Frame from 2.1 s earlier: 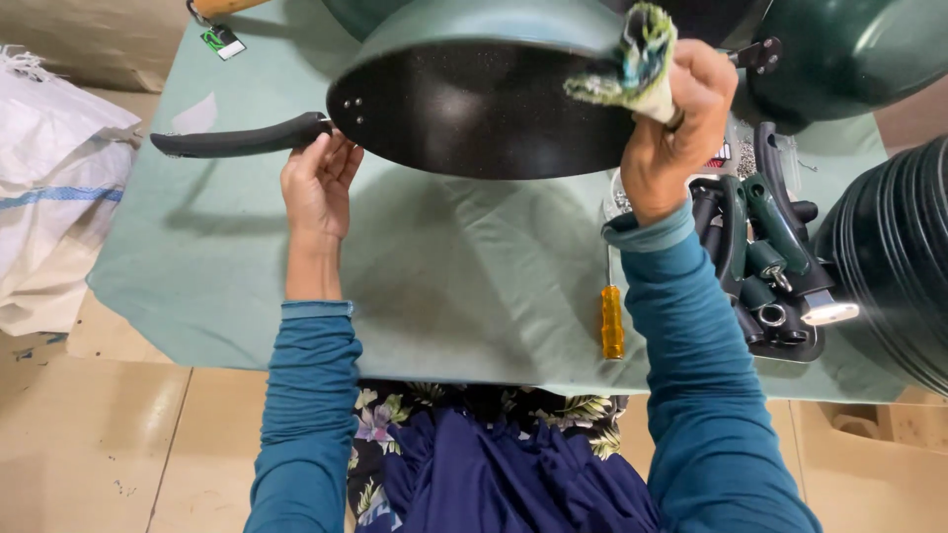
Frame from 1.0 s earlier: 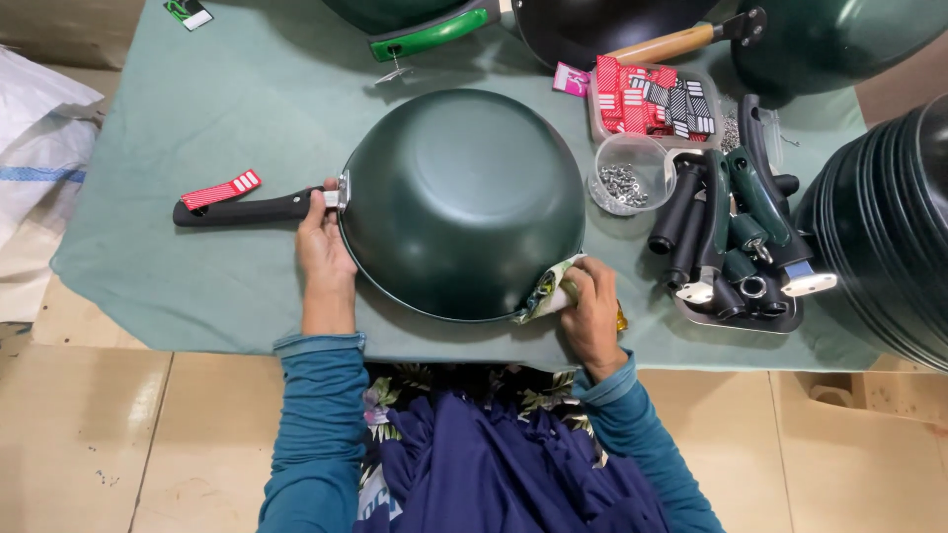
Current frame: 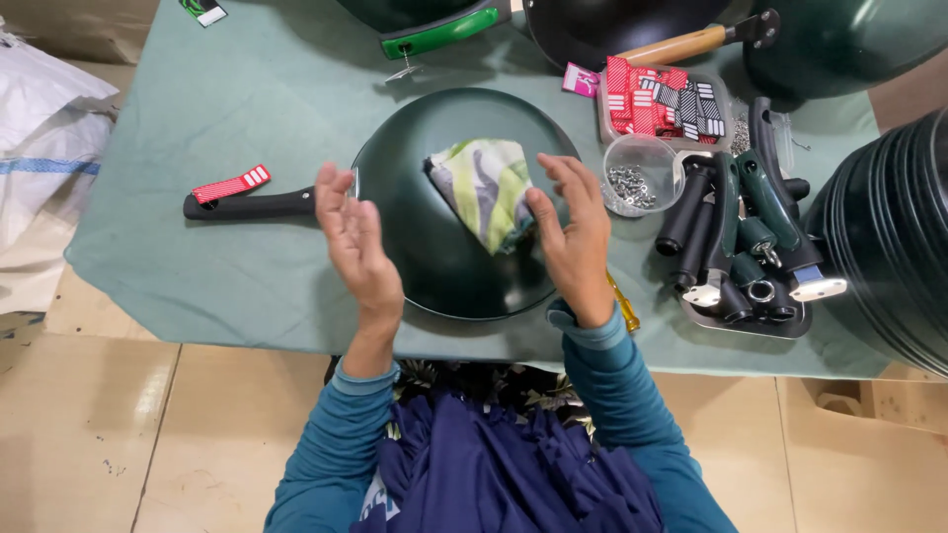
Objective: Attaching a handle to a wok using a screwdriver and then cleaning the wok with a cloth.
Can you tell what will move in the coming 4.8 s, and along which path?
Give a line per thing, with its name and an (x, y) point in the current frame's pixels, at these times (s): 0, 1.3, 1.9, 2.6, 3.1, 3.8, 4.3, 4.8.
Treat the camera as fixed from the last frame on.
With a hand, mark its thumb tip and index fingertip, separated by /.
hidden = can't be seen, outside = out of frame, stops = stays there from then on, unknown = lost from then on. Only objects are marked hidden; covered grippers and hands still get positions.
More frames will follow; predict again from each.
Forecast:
green and white patterned cloth: (483, 190) (494, 168) (513, 86) (555, 182) (553, 224) (431, 237) (394, 145) (487, 256)
left hand: (363, 204)/(343, 176) (519, 203)/(513, 155) (532, 85)/(496, 78) (562, 217)/(571, 175) (558, 269)/(578, 227) (471, 271)/(445, 230) (409, 168)/(390, 140) (515, 288)/(521, 254)
right hand: (534, 188)/(544, 155) (557, 188)/(533, 182) (603, 198)/(577, 198) (652, 211)/(620, 205) (640, 219)/(613, 213) (553, 224)/(557, 191) (538, 219)/(530, 192) (577, 230)/(531, 189)

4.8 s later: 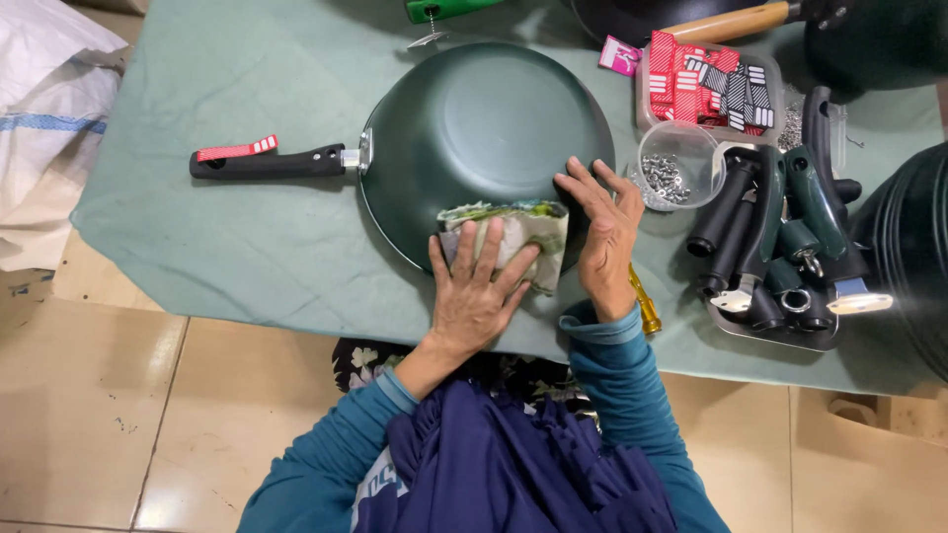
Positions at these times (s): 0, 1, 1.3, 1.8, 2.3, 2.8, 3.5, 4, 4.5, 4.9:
green and white patterned cloth: (504, 244) (509, 170) (507, 87) (414, 97) (531, 53) (596, 183) (452, 131) (292, 144) (270, 147) (399, 159)
left hand: (531, 280)/(540, 246) (540, 206)/(536, 166) (533, 109)/(530, 85) (419, 109)/(412, 84) (544, 64)/(531, 46) (592, 227)/(607, 198) (451, 160)/(470, 121) (308, 170)/(310, 132) (290, 170)/(289, 137) (402, 187)/(392, 141)
right hand: (605, 227)/(556, 177) (604, 214)/(562, 182) (602, 210)/(561, 182) (600, 206)/(562, 177) (597, 226)/(567, 182) (704, 252)/(641, 219) (559, 151)/(555, 127) stops

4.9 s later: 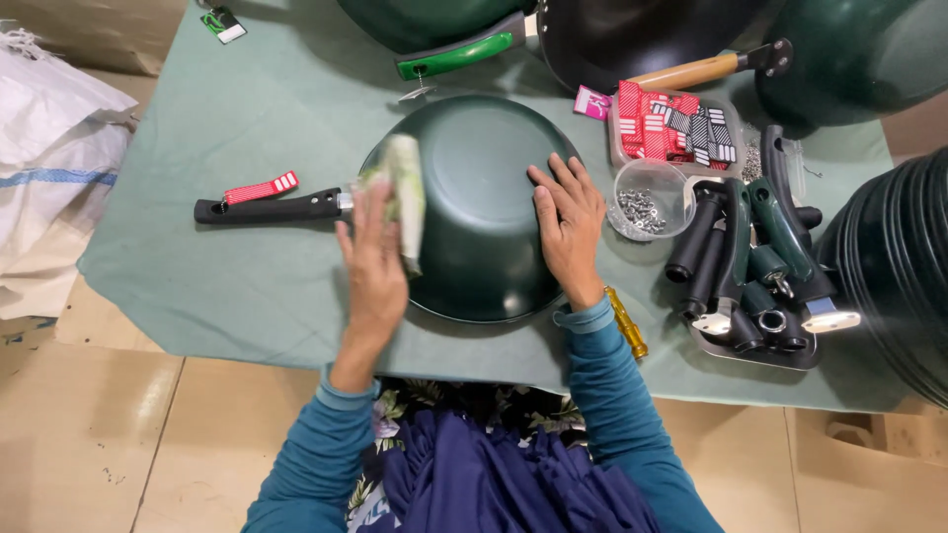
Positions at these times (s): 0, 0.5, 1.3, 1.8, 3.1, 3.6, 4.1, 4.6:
dark green wok with long handle: (474, 207) (474, 207) (474, 207) (474, 207) (474, 207) (472, 195) (456, 243) (473, 252)
green and white patterned cloth: (391, 200) (500, 166) (520, 127) (443, 157) (537, 232) (535, 265) (613, 258) (667, 285)
left hand: (394, 225)/(385, 184) (516, 166)/(510, 129) (371, 193)/(382, 173) (356, 191)/(371, 175) (359, 236)/(348, 215) (396, 266)/(398, 259) (346, 296)/(355, 271) (294, 280)/(311, 232)
right hand: (540, 189)/(531, 169) (570, 165)/(557, 154) (476, 133)/(482, 105) (380, 193)/(386, 161) (490, 258)/(511, 218) (497, 298)/(505, 260) (589, 274)/(620, 245) (652, 318)/(676, 271)

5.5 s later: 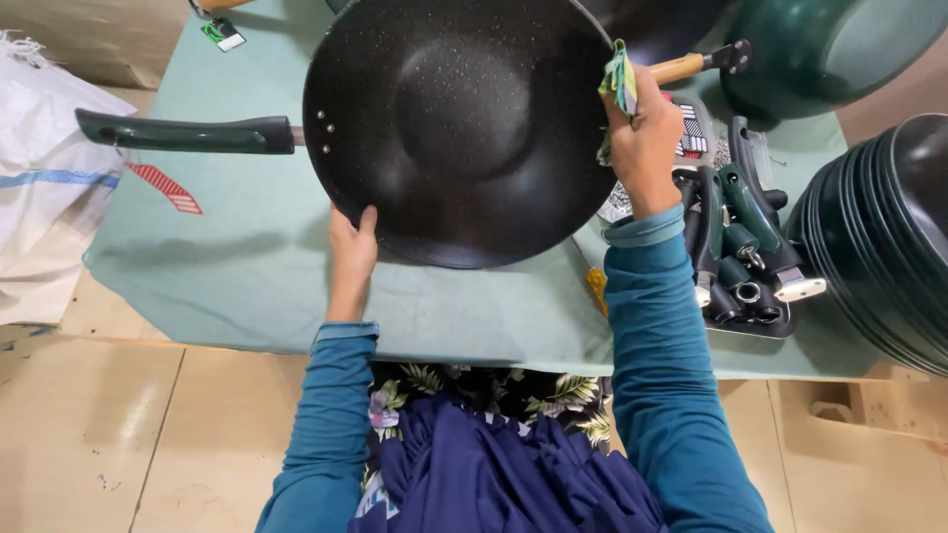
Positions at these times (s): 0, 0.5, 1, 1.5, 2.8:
dark green wok with long handle: (462, 121) (474, 186) (469, 212) stops
green and white patterned cloth: (618, 92) (593, 125) (570, 115) (498, 181) (396, 239)
left hand: (369, 207)/(344, 178) (383, 275)/(351, 216) (389, 277)/(343, 220) (387, 279)/(345, 224) (367, 261)/(352, 233)
right hand: (603, 89)/(613, 71) (586, 127)/(594, 111) (580, 113)/(575, 81) (486, 222)/(459, 184) (392, 279)/(354, 236)

